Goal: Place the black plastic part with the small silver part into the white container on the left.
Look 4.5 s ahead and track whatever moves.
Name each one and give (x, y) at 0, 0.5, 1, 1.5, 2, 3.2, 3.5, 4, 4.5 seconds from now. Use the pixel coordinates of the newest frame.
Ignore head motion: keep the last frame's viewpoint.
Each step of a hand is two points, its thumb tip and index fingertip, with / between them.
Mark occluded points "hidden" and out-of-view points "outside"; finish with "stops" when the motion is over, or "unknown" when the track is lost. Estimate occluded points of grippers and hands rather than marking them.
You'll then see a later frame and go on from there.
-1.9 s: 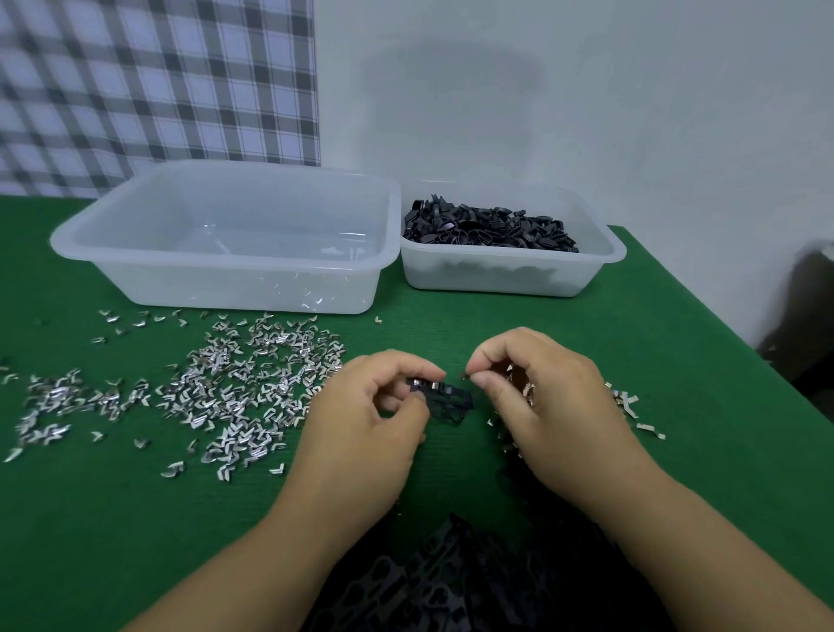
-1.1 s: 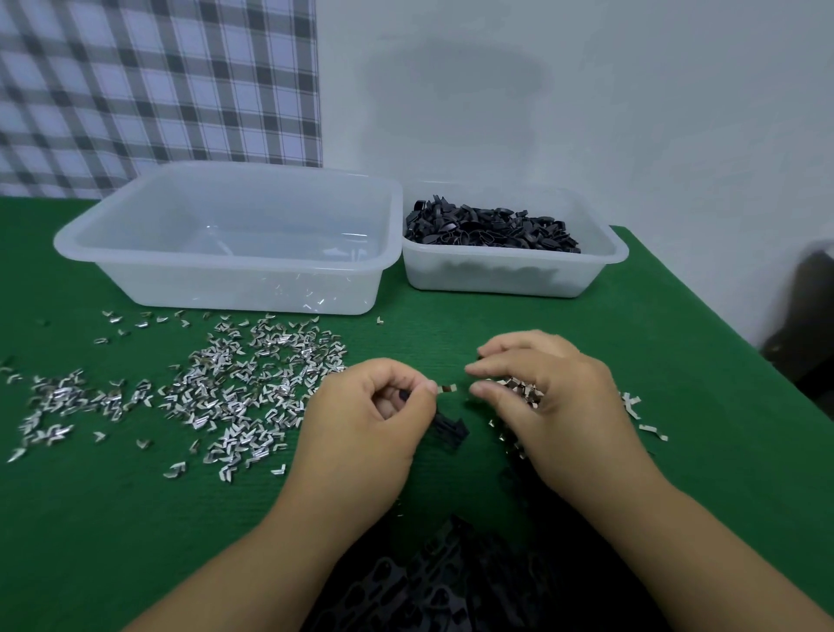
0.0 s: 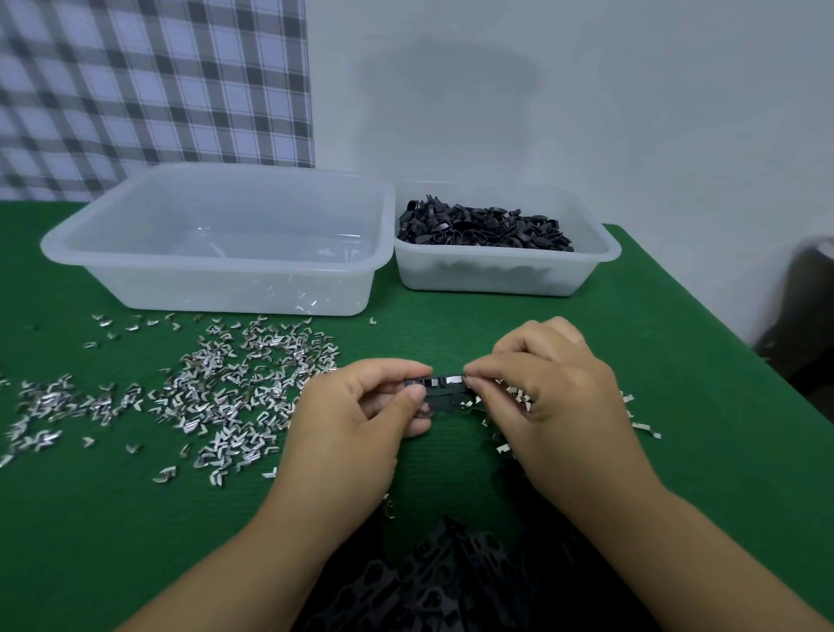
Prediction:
black perforated plastic part: (440, 394) (438, 397) (447, 383) (400, 350) (396, 355) (435, 385) (435, 387) (430, 393) (430, 399)
small bent silver clip: hidden hidden hidden (375, 495) (370, 496) (434, 375) (430, 380) hidden hidden
left hand: (424, 389)/(441, 374) (419, 389)/(442, 380) (429, 388)/(442, 369) (381, 356)/(382, 334) (374, 358)/(378, 340) (428, 390)/(409, 351) (429, 390)/(412, 356) (422, 393)/(415, 365) (420, 399)/(406, 386)
right hand: (472, 373)/(471, 376) (457, 392)/(451, 385) (463, 371)/(463, 378) (414, 400)/(408, 393) (372, 488)/(357, 487) (446, 370)/(438, 367) (439, 375)/(433, 372) (428, 388)/(423, 378) (433, 392)/(413, 384)

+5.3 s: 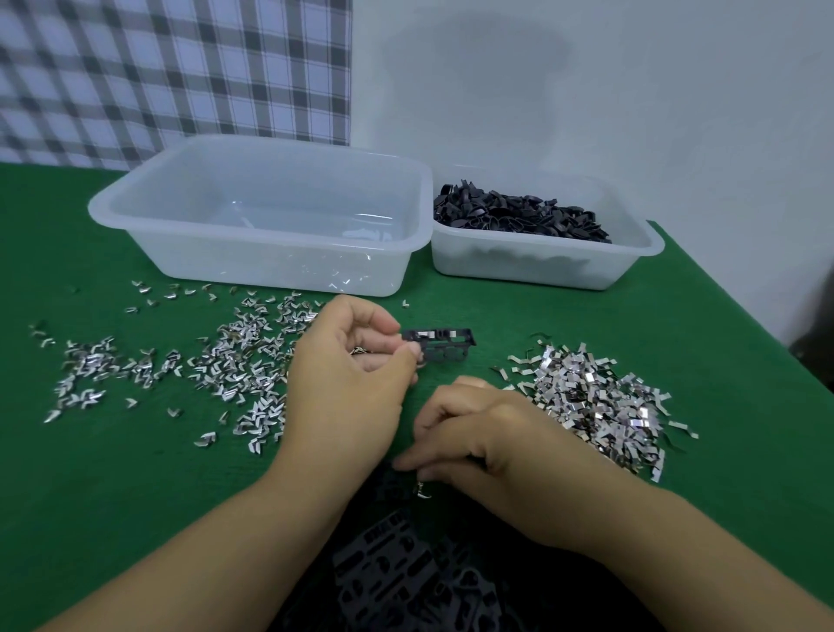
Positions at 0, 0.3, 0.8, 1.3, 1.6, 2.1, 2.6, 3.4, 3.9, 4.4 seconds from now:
black perforated plastic part: (439, 344) (442, 345) (465, 360) (471, 365) (473, 369) (474, 374) (478, 372) (479, 371) (459, 354) (451, 351)
small black plastic cap: hidden hidden hidden hidden hidden hidden hidden hidden (517, 290) (502, 336)
small bent silver clip: hidden (403, 452) (489, 349) (483, 358) (477, 362) hidden hidden hidden hidden hidden
left hand: (414, 348)/(401, 331) (417, 348)/(404, 332) (445, 359)/(448, 336) (457, 370)/(461, 348) (461, 377)/(470, 363) (453, 382)/(475, 371) (476, 382)/(484, 362) (467, 388)/(468, 378) (440, 351)/(445, 350) (431, 344)/(437, 348)
right hand: (411, 470)/(388, 463) (408, 446)/(401, 450) (500, 350)/(488, 334) (486, 359)/(484, 353) (487, 362)/(487, 358) (476, 380)/(466, 348) (479, 376)/(461, 370) (504, 222)/(509, 225) (517, 283)/(514, 285) (497, 350)/(493, 339)

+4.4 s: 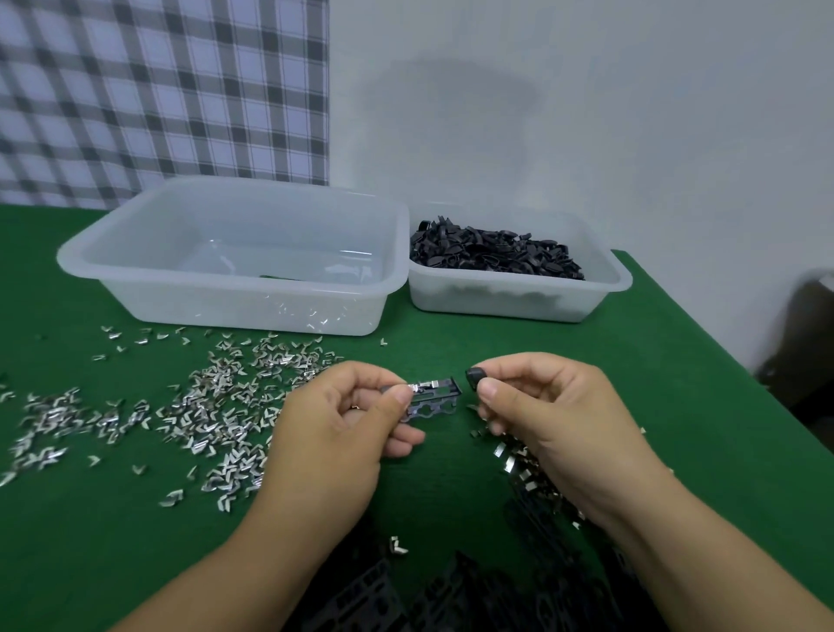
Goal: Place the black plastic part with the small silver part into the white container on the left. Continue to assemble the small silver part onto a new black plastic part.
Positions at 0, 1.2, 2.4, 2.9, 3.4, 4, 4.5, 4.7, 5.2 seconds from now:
black perforated plastic part: (425, 397) (430, 405) (384, 234) (354, 280) stops
black perforated plastic part: hidden hidden hidden hidden (498, 592) (473, 421) (463, 429) (438, 404) (434, 391)
small black plastic cap: (476, 379) (465, 396) hidden hidden hidden hidden hidden hidden hidden
left hand: (406, 389)/(412, 394) (410, 396)/(425, 395) (392, 368)/(425, 376) (399, 375)/(429, 410) (398, 377)/(430, 404) (421, 386)/(450, 421) (456, 434)/(463, 418) (437, 420)/(428, 415) (421, 400)/(423, 388)
right hand: (472, 394)/(467, 383) (459, 403)/(440, 406) (409, 214)/(409, 200) (378, 329)/(376, 329) outside/(494, 565) (482, 419)/(482, 383) (473, 416)/(478, 391) (469, 422)/(470, 393) (515, 378)/(504, 362)

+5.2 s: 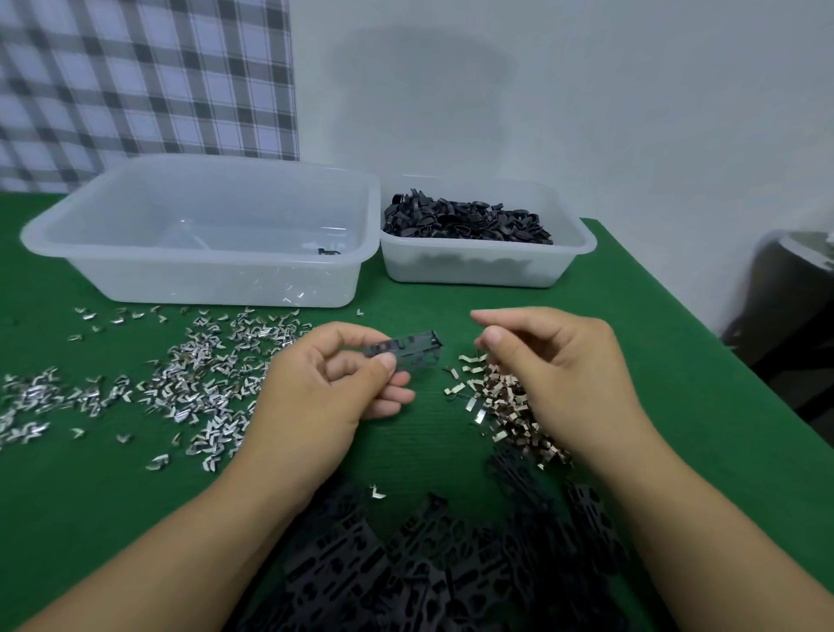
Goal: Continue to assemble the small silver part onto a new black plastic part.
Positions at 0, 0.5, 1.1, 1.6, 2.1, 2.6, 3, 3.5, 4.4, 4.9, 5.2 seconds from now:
black perforated plastic part: (405, 351) (408, 358) (407, 361) (406, 359) (396, 353) (419, 400) (416, 394) (415, 373) (421, 371) stops
left hand: (393, 359)/(394, 348) (393, 363)/(398, 348) (395, 363)/(398, 348) (393, 363)/(398, 350) (384, 356)/(389, 341) (414, 365)/(431, 385) (406, 361)/(414, 382) (409, 374)/(408, 336) (418, 381)/(417, 380) (425, 386)/(421, 385) (425, 388)/(421, 385)
right hand: (480, 335)/(468, 319) (450, 377)/(438, 373) (450, 375)/(445, 389) (450, 384)/(432, 381) (444, 380)/(446, 387) (421, 375)/(418, 371) (420, 381)/(419, 367) (445, 362)/(442, 364) (437, 363)/(434, 363) (425, 371)/(426, 368) (428, 369)/(426, 369)

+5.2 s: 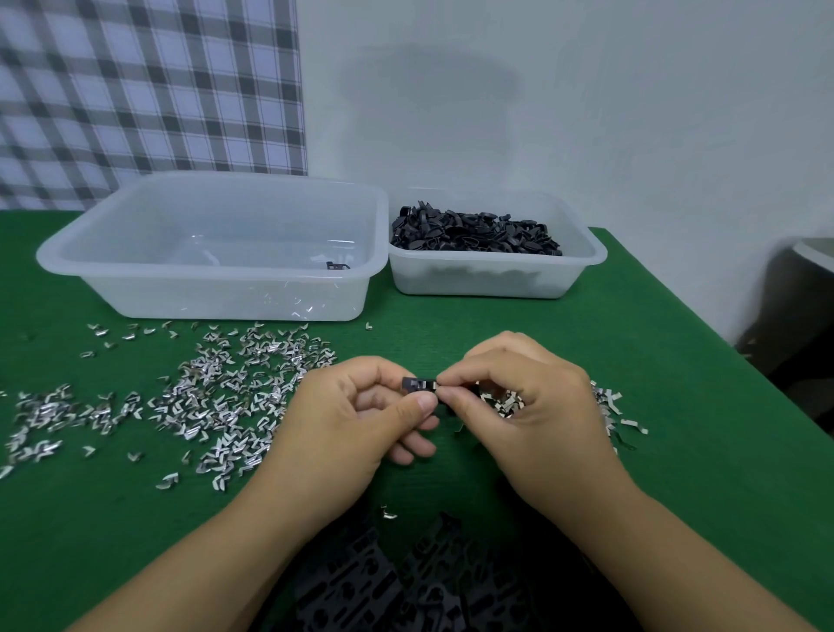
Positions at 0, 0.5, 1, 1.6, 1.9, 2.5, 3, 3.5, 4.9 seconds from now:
black perforated plastic part: (433, 392) (438, 391) (437, 396) (413, 377) (416, 390) (411, 389) (440, 422) (431, 441) (433, 398)
small flat silver strip: (430, 384) hidden hidden (392, 368) (395, 379) (390, 378) hidden hidden hidden
small flat silver strip: hidden hidden hidden hidden hidden (459, 383) (442, 395) (435, 392) (443, 388)
left hand: (436, 406)/(433, 402) (431, 402)/(450, 390) (433, 412)/(445, 404) (398, 383)/(410, 357) (399, 387)/(414, 368) (395, 387)/(416, 369) (449, 415)/(449, 396) (429, 400)/(436, 402) (414, 395)/(428, 385)
right hand: (439, 386)/(437, 385) (442, 387)/(447, 384) (437, 390)/(434, 394) (458, 417)/(447, 414) (447, 419)/(447, 426) (462, 391)/(455, 384) (442, 388)/(445, 388) (442, 398)/(439, 387) (455, 395)/(451, 389)

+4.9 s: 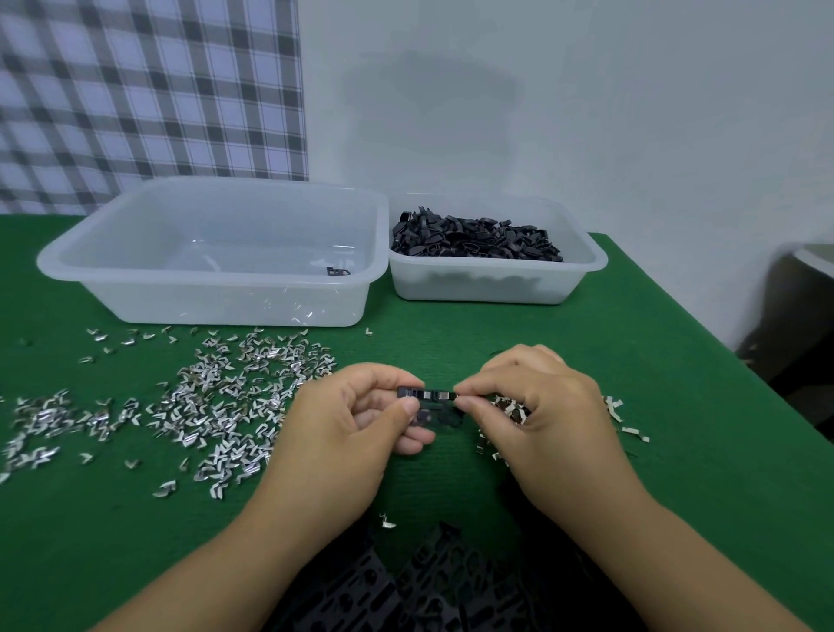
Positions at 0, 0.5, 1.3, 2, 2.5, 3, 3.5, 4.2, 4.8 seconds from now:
black perforated plastic part: (433, 405) (434, 399) (301, 323) (340, 334) (405, 380) (407, 386) (411, 390) (330, 330) (296, 326)
left hand: (414, 402)/(428, 393) (419, 411)/(433, 384) (288, 339)/(287, 309) (326, 342)/(316, 317) (402, 386)/(398, 380) (409, 393)/(409, 390) (401, 395)/(391, 361) (315, 337)/(310, 301) (283, 334)/(285, 314)
right hand: (455, 403)/(451, 397) (451, 398)/(451, 400) (380, 397)/(361, 383) (368, 375)/(364, 378) (419, 367)/(419, 369) (415, 375)/(415, 377) (407, 394)/(396, 380) (426, 343)/(413, 301) (323, 401)/(320, 401)

